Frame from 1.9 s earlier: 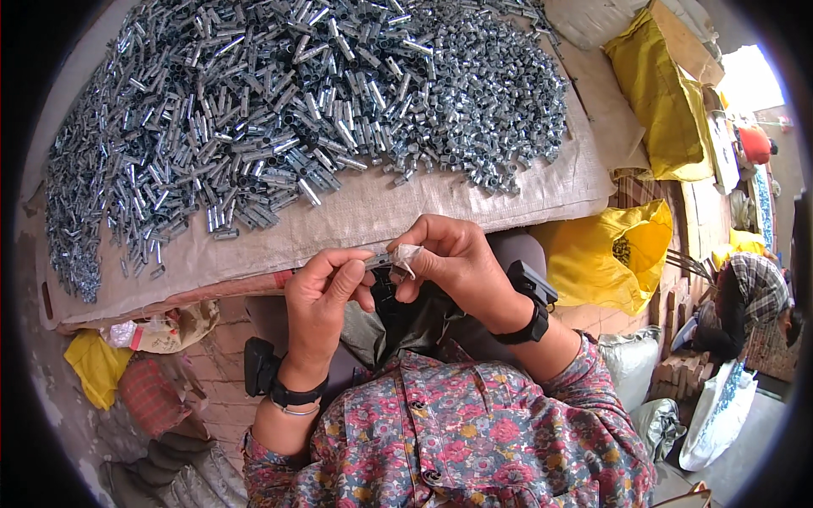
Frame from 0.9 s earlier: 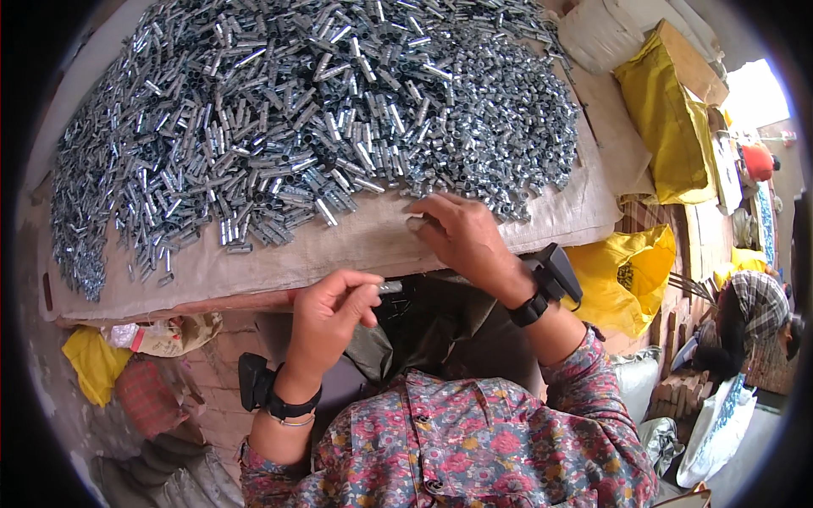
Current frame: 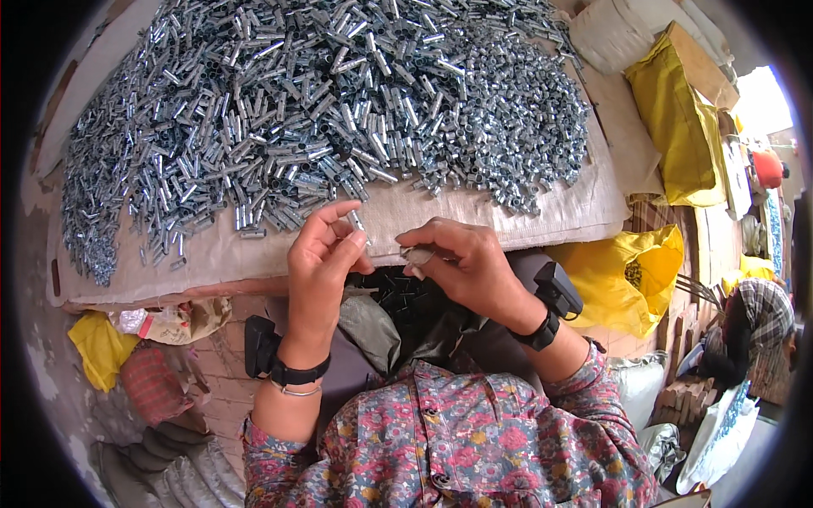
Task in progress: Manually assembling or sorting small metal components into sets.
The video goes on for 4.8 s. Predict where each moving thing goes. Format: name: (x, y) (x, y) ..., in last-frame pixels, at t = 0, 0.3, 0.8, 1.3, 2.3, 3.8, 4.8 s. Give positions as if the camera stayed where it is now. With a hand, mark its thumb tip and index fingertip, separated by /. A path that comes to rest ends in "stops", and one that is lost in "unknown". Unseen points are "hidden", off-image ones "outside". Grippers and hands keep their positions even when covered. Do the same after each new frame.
silver metal anchor sleeve: (356, 222) (377, 258) (399, 287) (406, 290) hidden hidden hidden
silver metal anchor sleeve: hidden hidden hidden hidden (371, 212) (401, 266) hidden
small metal cone nut: (406, 251) (394, 264) hidden hidden hidden hidden hidden
left hand: (361, 236)/(355, 202) (376, 255)/(370, 236) (385, 280)/(390, 272) (403, 287)/(402, 284) (372, 220)/(361, 210) (391, 271)/(390, 260) (361, 209)/(357, 196)
right hand: (416, 261)/(405, 240) (418, 280)/(404, 256) (416, 292)/(411, 276) (435, 215)/(434, 200) (435, 229)/(424, 209) (422, 262)/(416, 263) (426, 196)/(423, 187)

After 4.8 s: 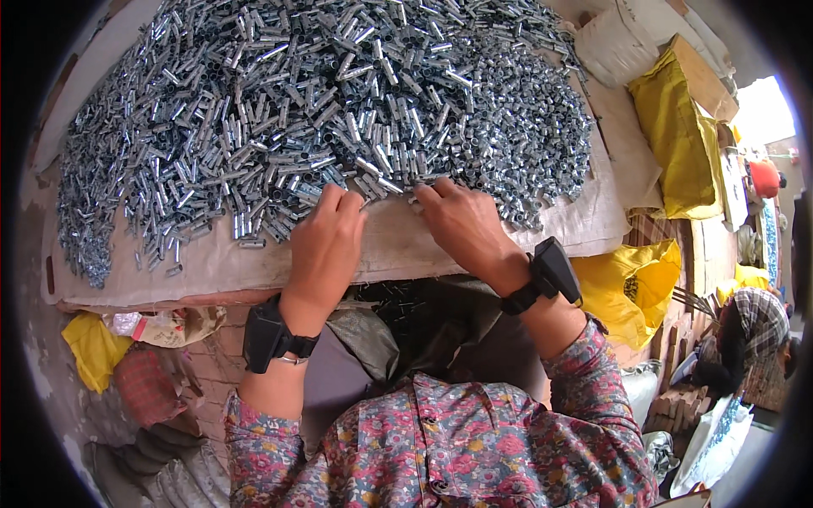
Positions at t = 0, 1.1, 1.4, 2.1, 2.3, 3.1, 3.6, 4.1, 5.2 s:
silver metal anchor sleeve: hidden (407, 266) (408, 286) (403, 295) hidden hidden hidden hidden hidden
silver metal anchor sleeve: hidden hidden hidden hidden hidden (370, 228) (395, 259) (397, 267) hidden
small metal cone nut: hidden (425, 208) (425, 208) (425, 208) (424, 214) (422, 237) (413, 256) (414, 266) hidden
left hand: (365, 219)/(361, 206) (394, 274)/(395, 262) (397, 291)/(399, 280) (396, 302)/(399, 300) (400, 291)/(397, 281) (360, 238)/(362, 216) (379, 263)/(390, 252) (378, 262)/(390, 257) (379, 210)/(389, 189)
right hand: (430, 207)/(427, 198) (428, 277)/(429, 262) (430, 290)/(434, 275) (422, 272)/(423, 263) (430, 220)/(436, 202) (433, 247)/(421, 227) (420, 266)/(411, 246) (424, 271)/(413, 253) (416, 211)/(412, 199)

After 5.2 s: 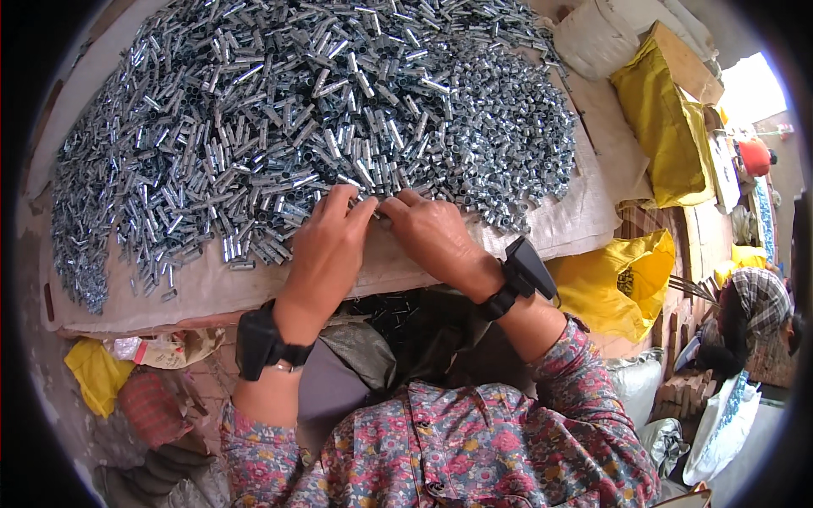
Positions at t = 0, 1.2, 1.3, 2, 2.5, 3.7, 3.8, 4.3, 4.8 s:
silver metal anchor sleeve: hidden (386, 280) (385, 281) (394, 296) (401, 314) hidden hidden hidden hidden
silver metal anchor sleeve: hidden hidden hidden hidden hidden (379, 254) (379, 255) (386, 261) (393, 274)
small metal cone nut: hidden hidden hidden hidden hidden (421, 239) (414, 249) (402, 265) hidden
left hand: (363, 225)/(372, 203) (374, 287)/(377, 269) (375, 287)/(376, 270) (378, 296)/(387, 287) (390, 318)/(391, 309) (377, 245)/(372, 236) (372, 245)/(369, 239) (372, 252)/(365, 249) (378, 266)/(380, 265)
right hand: (401, 222)/(396, 211) (411, 282)/(399, 265) (411, 283)/(399, 265) (408, 300)/(399, 289) (425, 237)/(429, 220) (434, 254)/(434, 238) (429, 262)/(426, 245) (420, 278)/(409, 256) (422, 283)/(411, 265)

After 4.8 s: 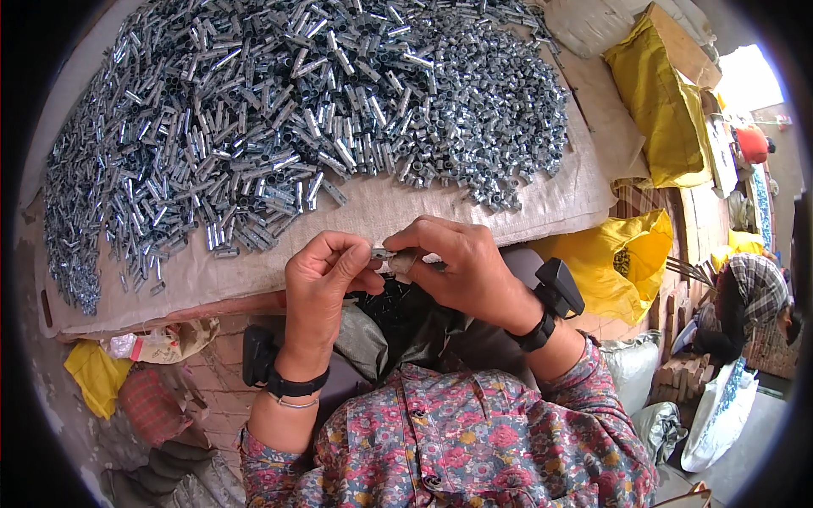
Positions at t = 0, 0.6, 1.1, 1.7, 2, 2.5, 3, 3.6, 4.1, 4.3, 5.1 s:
silver metal anchor sleeve: (379, 254) (386, 301) hidden hidden hidden hidden hidden hidden hidden hidden hidden
silver metal anchor sleeve: hidden hidden hidden hidden (384, 178) (382, 243) (385, 248) (384, 281) (394, 299) hidden hidden
left hand: (363, 246)/(366, 245) (371, 276)/(375, 282) (389, 292)/(381, 287) (395, 176)/(398, 172) (381, 191)/(389, 157) (364, 233)/(358, 220) (369, 240)/(374, 239) (365, 265)/(371, 271) (390, 290)/(385, 294) (392, 273)/(382, 265) (378, 182)/(370, 174)
right hand: (410, 263)/(397, 245) (415, 315)/(397, 301) (418, 199)/(422, 182) (425, 200)/(428, 188) (420, 205)/(418, 186) (410, 256)/(396, 238) (413, 259)/(403, 237) (412, 292)/(400, 273) (425, 205)/(410, 195) (428, 188)/(417, 180) (431, 197)/(420, 184)

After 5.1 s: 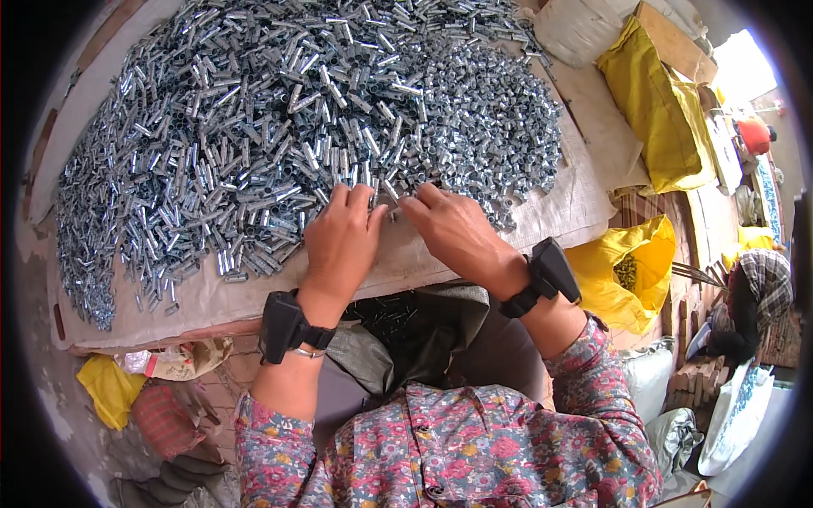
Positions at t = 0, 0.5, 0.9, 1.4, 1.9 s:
silver metal anchor sleeve: hidden (362, 219) (360, 246) (353, 258) (375, 268)
silver metal anchor sleeve: hidden (395, 197) (382, 207) stops
left hand: (375, 209)/(367, 202) (361, 228)/(352, 223) (359, 261)/(358, 227) (341, 252)/(339, 243) (357, 262)/(359, 258)
right hand: (426, 221)/(415, 210) (411, 230)/(400, 216) (415, 238)/(404, 227) (398, 278)/(388, 259) (402, 281)/(394, 262)

